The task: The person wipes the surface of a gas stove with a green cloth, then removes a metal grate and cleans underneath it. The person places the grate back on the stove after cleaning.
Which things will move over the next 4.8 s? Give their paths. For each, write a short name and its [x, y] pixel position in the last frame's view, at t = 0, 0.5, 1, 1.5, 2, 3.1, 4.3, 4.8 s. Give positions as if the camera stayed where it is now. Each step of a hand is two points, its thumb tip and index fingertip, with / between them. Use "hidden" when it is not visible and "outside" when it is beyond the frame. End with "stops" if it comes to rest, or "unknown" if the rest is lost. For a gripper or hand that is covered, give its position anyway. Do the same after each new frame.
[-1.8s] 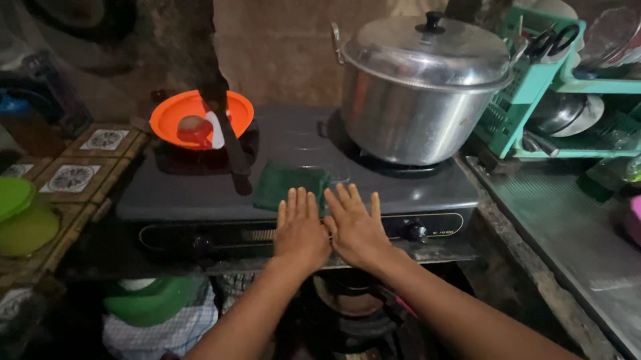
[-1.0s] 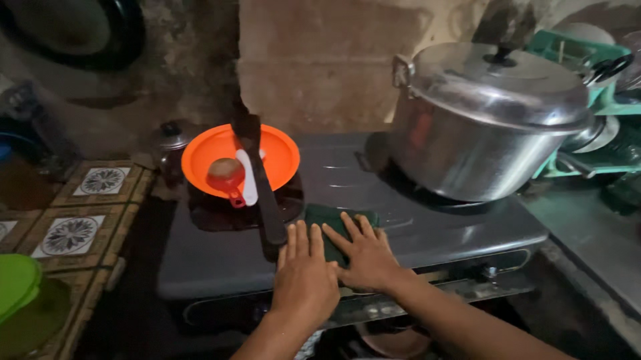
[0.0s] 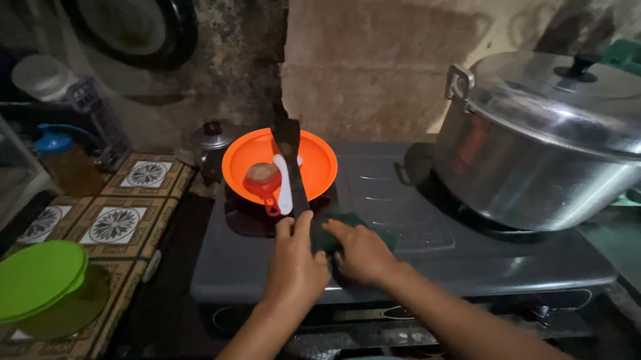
green cloth: [351, 236] [378, 244] [364, 244] [299, 256] [268, 256] [420, 207] [375, 165] [400, 187]
orange plate with utensils: [279, 166] [279, 166] [279, 169] [279, 172] [284, 174] [302, 165] stops
left hand: [322, 256]/[308, 211] [263, 205]/[240, 194] [237, 188]/[242, 177] [233, 186]/[238, 176] [237, 177]/[237, 174] [399, 226]/[384, 198] [386, 229]/[369, 205] [388, 226]/[371, 204]
right hand: [339, 256]/[326, 223] [363, 262]/[356, 226] [351, 269]/[338, 232] [285, 283]/[264, 255] [267, 285]/[231, 258] [398, 221]/[395, 198] [359, 170]/[365, 155] [383, 181]/[403, 186]

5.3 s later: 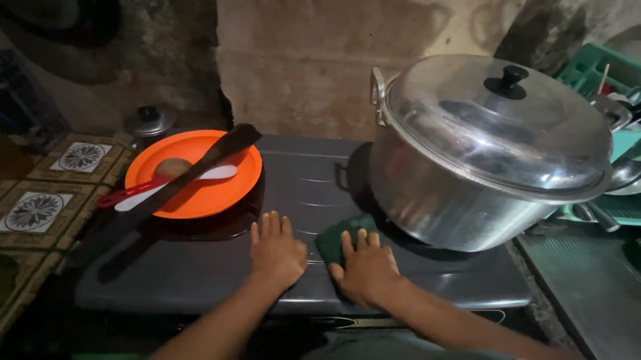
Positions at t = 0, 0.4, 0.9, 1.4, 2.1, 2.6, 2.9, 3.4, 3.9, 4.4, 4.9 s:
green cloth: [349, 244] [386, 262] [439, 276] [510, 278] [375, 285] [347, 236] [361, 244] [340, 251] [304, 220] [281, 252] [301, 243]
left hand: [298, 243]/[283, 216] [324, 248]/[301, 221] [322, 249]/[301, 223] [322, 249]/[302, 224] [318, 242]/[300, 221] [310, 237]/[296, 220] [311, 239]/[297, 220] [309, 234]/[294, 218] [303, 247]/[289, 225] [311, 259]/[299, 234] [328, 253]/[323, 229]
right hand: [332, 264]/[346, 229] [377, 302]/[365, 252] [442, 310]/[418, 266] [514, 296]/[497, 260] [393, 324]/[365, 288] [326, 265]/[329, 231] [334, 264]/[359, 229] [327, 289]/[313, 251] [282, 266]/[277, 231] [278, 305]/[262, 265] [291, 288]/[282, 259]

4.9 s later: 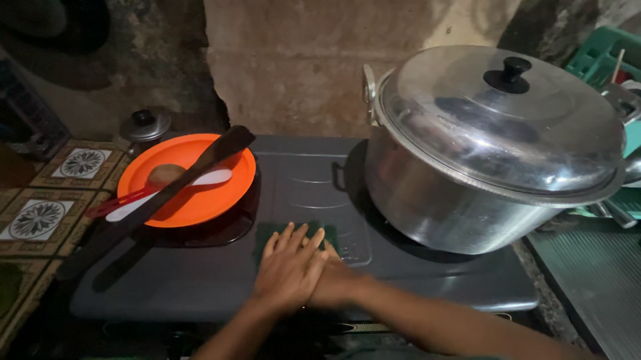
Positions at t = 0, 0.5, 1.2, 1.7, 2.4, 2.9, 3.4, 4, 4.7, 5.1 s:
green cloth: [294, 245] [299, 209] [298, 197] [286, 247] [154, 272] [114, 269] [155, 280] [305, 266] [324, 240] [309, 200]
left hand: [322, 256]/[318, 231] [314, 214]/[313, 194] [314, 207]/[311, 190] [309, 263]/[298, 237] [167, 281]/[159, 257] [126, 277]/[127, 259] [180, 294]/[165, 267] [330, 282]/[319, 254] [309, 252]/[293, 223] [297, 233]/[274, 204]
right hand: [284, 292]/[276, 262] [288, 248]/[283, 232] [285, 236]/[285, 218] [281, 305]/[269, 264] [168, 329]/[140, 297] [123, 320]/[103, 293] [175, 337]/[146, 301] [296, 325]/[288, 283] [303, 276]/[295, 253] [287, 228]/[287, 201]

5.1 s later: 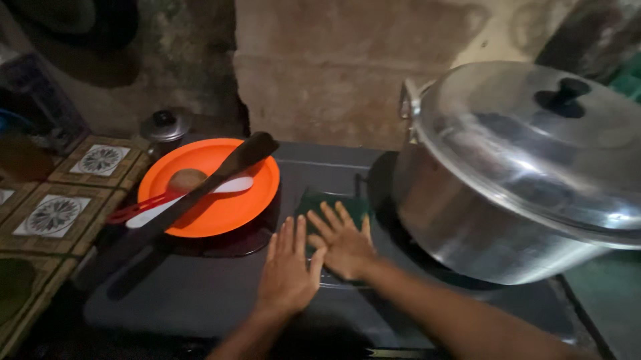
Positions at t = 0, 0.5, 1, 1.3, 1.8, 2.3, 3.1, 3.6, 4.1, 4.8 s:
green cloth: [335, 214] [314, 165] [322, 151] [340, 153] [346, 170] [338, 213] [370, 286] [456, 310] [553, 299] [564, 320]
left hand: [322, 249]/[299, 216] [323, 252]/[300, 223] [317, 255]/[294, 225] [317, 254]/[294, 225] [321, 253]/[299, 224] [314, 250]/[300, 221] [336, 258]/[312, 222] [331, 250]/[316, 222] stops
right hand: [311, 242]/[312, 213] [289, 180]/[294, 161] [300, 156]/[309, 139] [319, 148]/[338, 139] [322, 170]/[350, 172] [319, 220]/[354, 200] [338, 319]/[354, 266] [435, 336]/[438, 291] [542, 295]/[549, 279] [550, 324]/[559, 300]

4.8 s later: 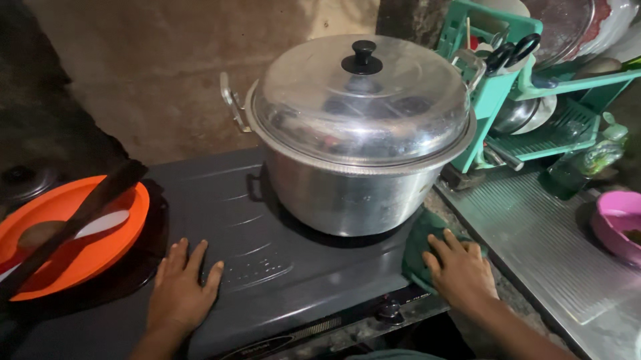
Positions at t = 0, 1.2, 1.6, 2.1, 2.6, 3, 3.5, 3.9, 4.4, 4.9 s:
green cloth: [437, 252] [424, 267] [318, 293] [269, 260] [250, 288] [242, 278] [252, 294] [279, 286] [288, 315] [288, 305]
left hand: [220, 263]/[202, 238] [220, 264]/[202, 241] [217, 266]/[199, 242] [220, 268]/[202, 244] [210, 268]/[200, 248] [207, 266]/[196, 251] [208, 272]/[198, 256] stops
right hand: [427, 260]/[432, 236] [408, 283]/[397, 244] [322, 325]/[309, 307] [253, 279]/[244, 250] [251, 327]/[232, 296] [228, 295]/[218, 266] [229, 325]/[266, 258] [273, 302]/[278, 259] [287, 330]/[284, 286] [286, 314]/[288, 272]

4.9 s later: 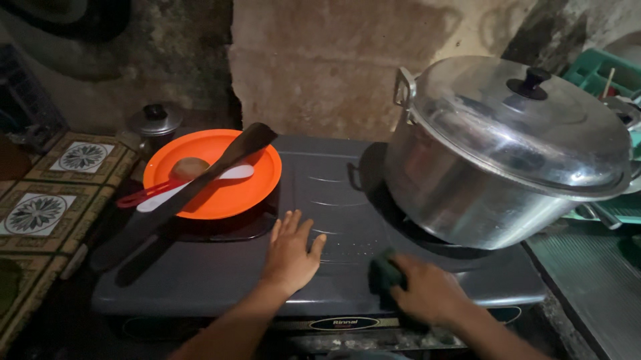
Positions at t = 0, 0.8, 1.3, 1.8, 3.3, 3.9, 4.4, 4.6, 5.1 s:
green cloth: [393, 284] [408, 285] [411, 285] [411, 287] [378, 272] [335, 263] [327, 230] [327, 223] [317, 175]
left hand: [322, 238]/[310, 221] [322, 237]/[308, 221] [322, 236]/[309, 219] [322, 237]/[308, 221] [324, 237]/[311, 221] [323, 230]/[304, 213] [317, 226]/[300, 209] [319, 228]/[301, 208] [313, 248]/[297, 227]
right hand: [393, 290]/[393, 255] [400, 279]/[392, 241] [400, 281]/[392, 238] [401, 286]/[393, 246] [380, 270]/[397, 265] [332, 269]/[335, 244] [320, 243]/[319, 220] [317, 238]/[309, 215] [303, 189]/[295, 173]

